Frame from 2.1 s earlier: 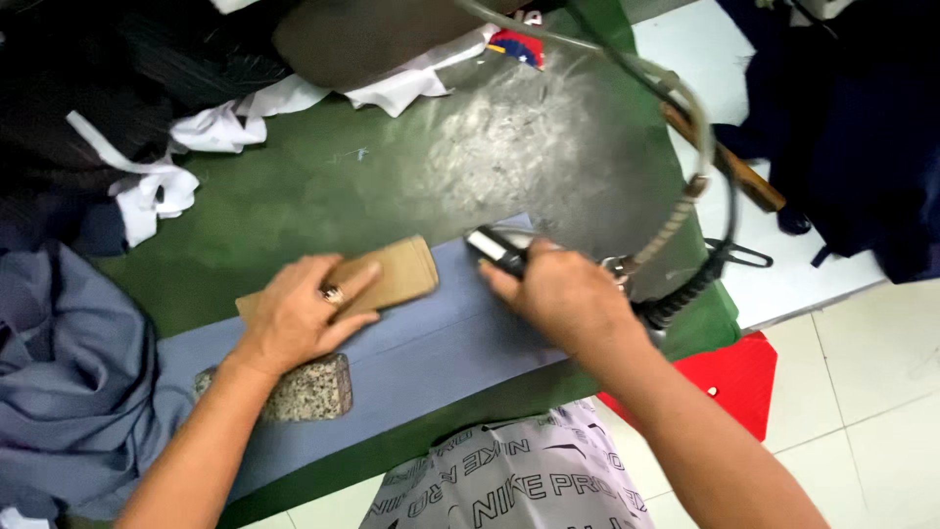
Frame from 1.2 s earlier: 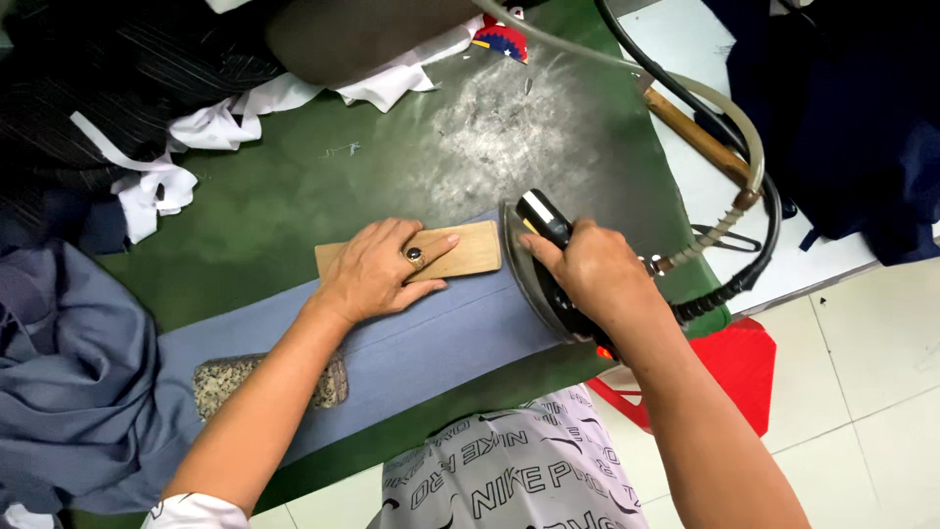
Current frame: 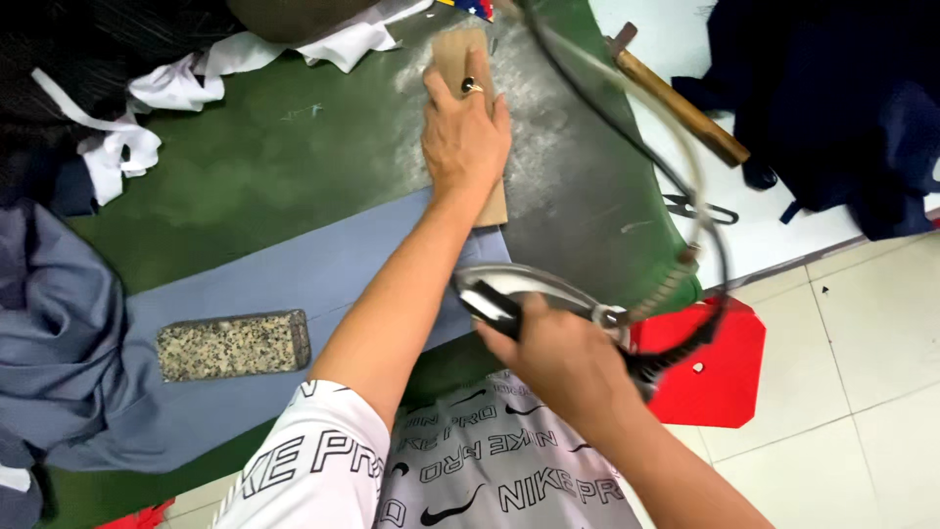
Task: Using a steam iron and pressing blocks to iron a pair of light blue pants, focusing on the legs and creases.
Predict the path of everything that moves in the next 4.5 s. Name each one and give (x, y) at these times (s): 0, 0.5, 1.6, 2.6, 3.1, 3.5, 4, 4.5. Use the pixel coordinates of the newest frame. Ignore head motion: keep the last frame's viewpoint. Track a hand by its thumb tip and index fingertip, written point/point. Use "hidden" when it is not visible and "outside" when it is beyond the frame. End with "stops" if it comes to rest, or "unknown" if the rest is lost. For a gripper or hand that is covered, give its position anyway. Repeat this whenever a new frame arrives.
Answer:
steam iron with black handle: (543, 316) (574, 329) (460, 260) (513, 251) (545, 186) (562, 69) (549, 34) (584, 13)
wooden pressing block: (470, 129) (451, 160) (491, 359) (313, 318) (430, 286) (472, 253) (497, 243) (234, 195)
left hand: (501, 99)/(471, 53) (479, 143)/(465, 94) (544, 358)/(559, 346) (358, 287)/(305, 249) (467, 255)/(416, 215) (506, 215)/(454, 182) (539, 230)/(500, 193) (297, 195)/(318, 122)
right hand: (483, 331)/(538, 318) (507, 363)/(555, 340) (380, 322)/(419, 283) (425, 285)/(473, 261) (503, 196)/(529, 170) (571, 110)/(590, 102) (556, 66)/(574, 58) (581, 203)/(606, 177)

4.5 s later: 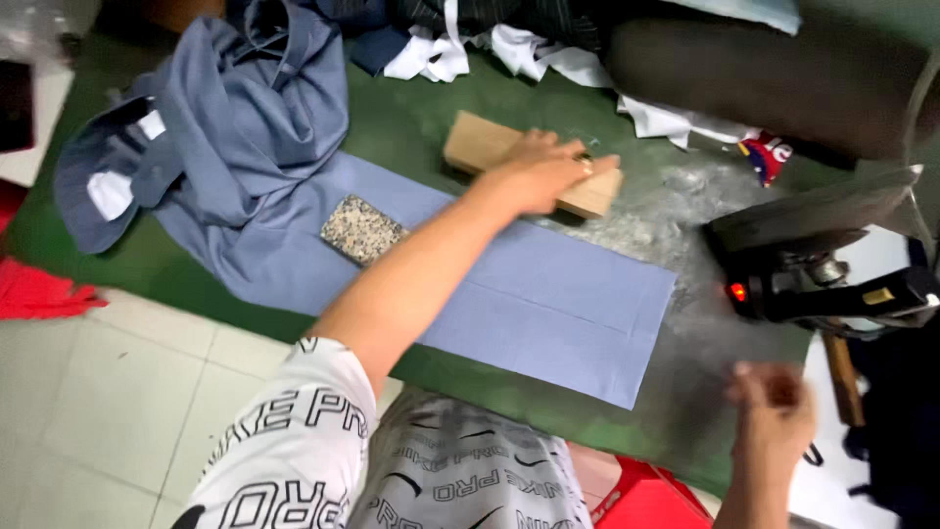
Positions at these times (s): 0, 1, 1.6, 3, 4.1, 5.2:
wooden pressing block: (532, 165) (535, 97) (535, 97) (547, 68) (632, 306) (632, 306)
speckled granite block: (374, 235) (441, 134) (446, 93) stops
light blue pants: (301, 213) (301, 213) (311, 214) (421, 228) (381, 210) (372, 203)
left hand: (550, 194)/(619, 164) (437, 166)/(478, 135) (379, 252)/(382, 205) (568, 327)/(582, 285) (332, 201)/(334, 209) (431, 177)/(412, 133)
right hand: (744, 367)/(777, 364) (660, 321)/(662, 335) (654, 313)/(655, 324) (545, 138)/(581, 84) (434, 296)/(446, 241) (370, 281)/(375, 236)

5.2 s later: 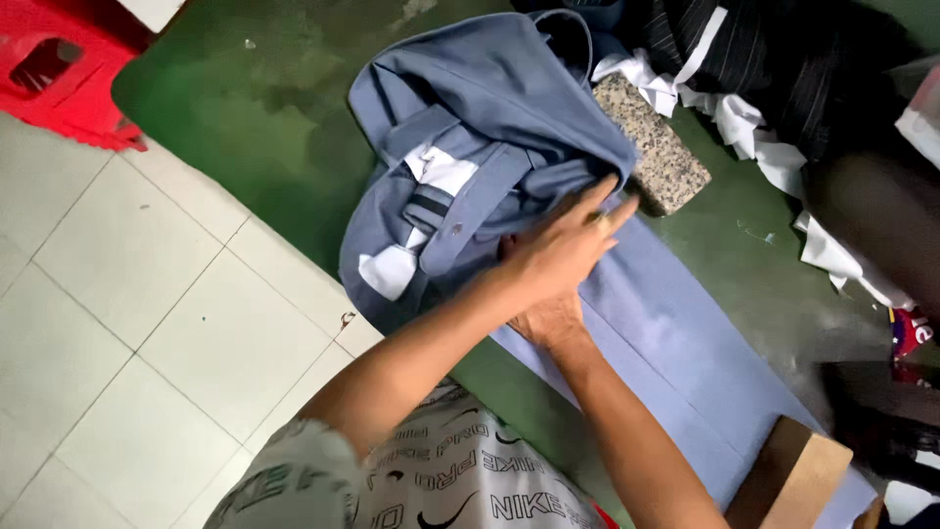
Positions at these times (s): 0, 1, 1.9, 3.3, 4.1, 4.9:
left hand: (615, 238)/(618, 186) (615, 271)/(591, 238) (471, 233)/(466, 229) (598, 265)/(554, 198) (609, 306)/(573, 266) (516, 331)/(504, 263)
right hand: (484, 295)/(504, 249) (513, 314)/(519, 289) (504, 319)/(525, 307) (505, 316)/(533, 304) (511, 314)/(527, 280) (527, 330)/(537, 288)

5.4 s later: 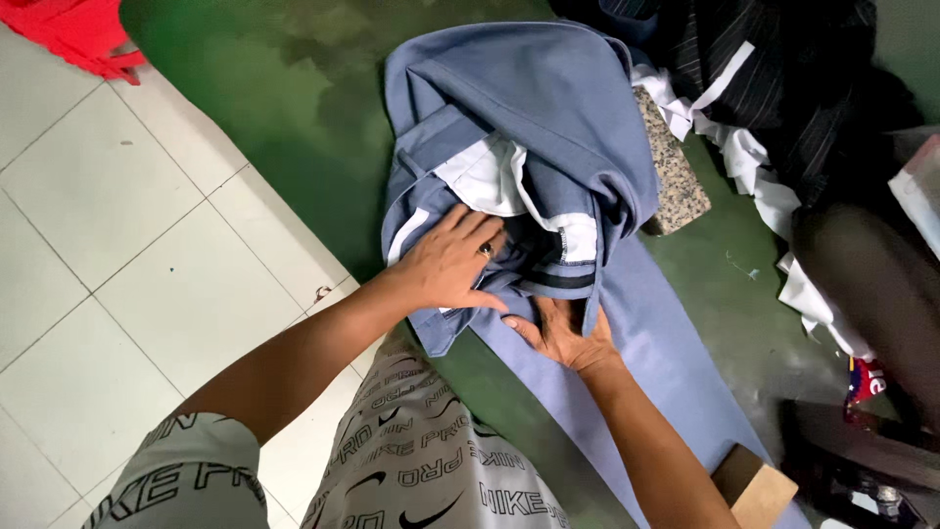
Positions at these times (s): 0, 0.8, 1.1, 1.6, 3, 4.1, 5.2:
light blue pants: (558, 250) (558, 248) (556, 245) (552, 241) (537, 250) (522, 222) (522, 222)
left hand: (504, 313)/(502, 238) (582, 282)/(578, 267) (591, 289)/(579, 273) (402, 141)/(413, 124) (335, 135)/(329, 136) (356, 91)/(351, 45) (520, 286)/(530, 268)
right hand: (511, 326)/(530, 290) (485, 295)/(505, 252) (488, 288)/(504, 245) (495, 288)/(506, 243) (455, 265)/(489, 272) (450, 259)/(501, 223) (465, 270)/(517, 236)

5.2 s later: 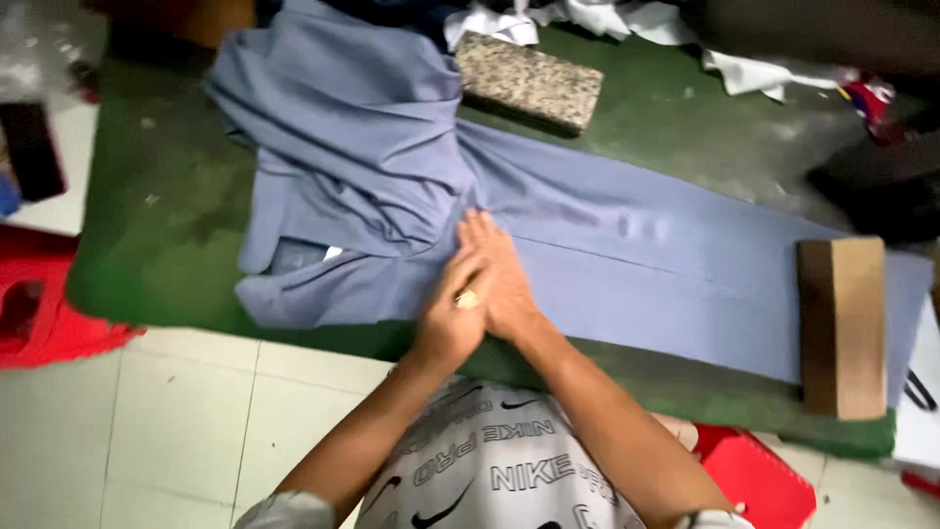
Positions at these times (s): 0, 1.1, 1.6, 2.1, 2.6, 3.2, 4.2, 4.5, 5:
steam iron with black handle: (881, 184) (881, 184) (805, 169) (693, 286) (576, 262) (531, 248) (541, 251) (517, 242) (620, 268)
left hand: (491, 270)/(485, 251) (538, 272)/(518, 232) (582, 286)/(560, 234) (512, 274)/(492, 223) (489, 256)/(455, 211) (399, 271)/(383, 241) (458, 265)/(417, 232) (451, 265)/(409, 232) (461, 270)/(420, 234)
right hand: (449, 287)/(467, 228) (925, 243)/outside (807, 151)/(830, 149) (650, 286)/(693, 273) (515, 262)/(559, 243) (465, 236)/(514, 223) (476, 238)/(527, 224) (457, 229)/(505, 212) (571, 271)/(616, 255)

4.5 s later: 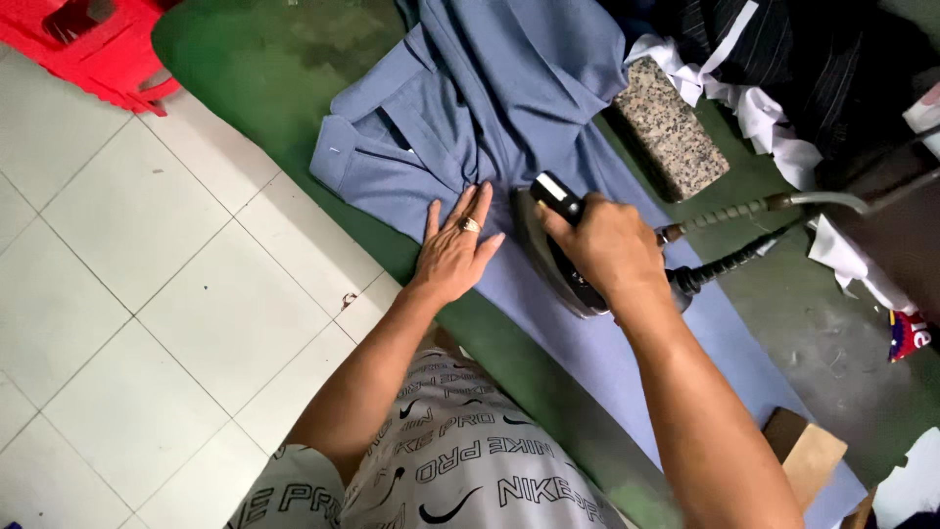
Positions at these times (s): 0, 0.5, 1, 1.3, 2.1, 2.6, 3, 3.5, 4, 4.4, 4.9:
steam iron with black handle: (587, 253) (648, 332) (725, 410) (727, 404) (757, 414) (699, 380) (626, 291) (591, 256) (654, 342) (683, 416) (624, 386)
left hand: (501, 238)/(488, 187) (505, 249)/(496, 196) (557, 257)/(562, 192) (548, 271)/(562, 199) (547, 277)/(570, 221) (543, 276)/(567, 219) (504, 212)/(540, 155) (491, 195)/(525, 145) (557, 330)/(565, 285) (540, 298)/(544, 248) (441, 253)/(476, 232)
right hand: (543, 210)/(584, 225) (606, 308)/(646, 321) (688, 402)/(721, 387) (681, 401)/(723, 402) (717, 390)/(749, 397) (657, 356)/(687, 365) (586, 269)/(608, 269) (551, 234)/(575, 234) (612, 316)/(644, 315) (642, 379)/(672, 392) (581, 341)/(612, 366)

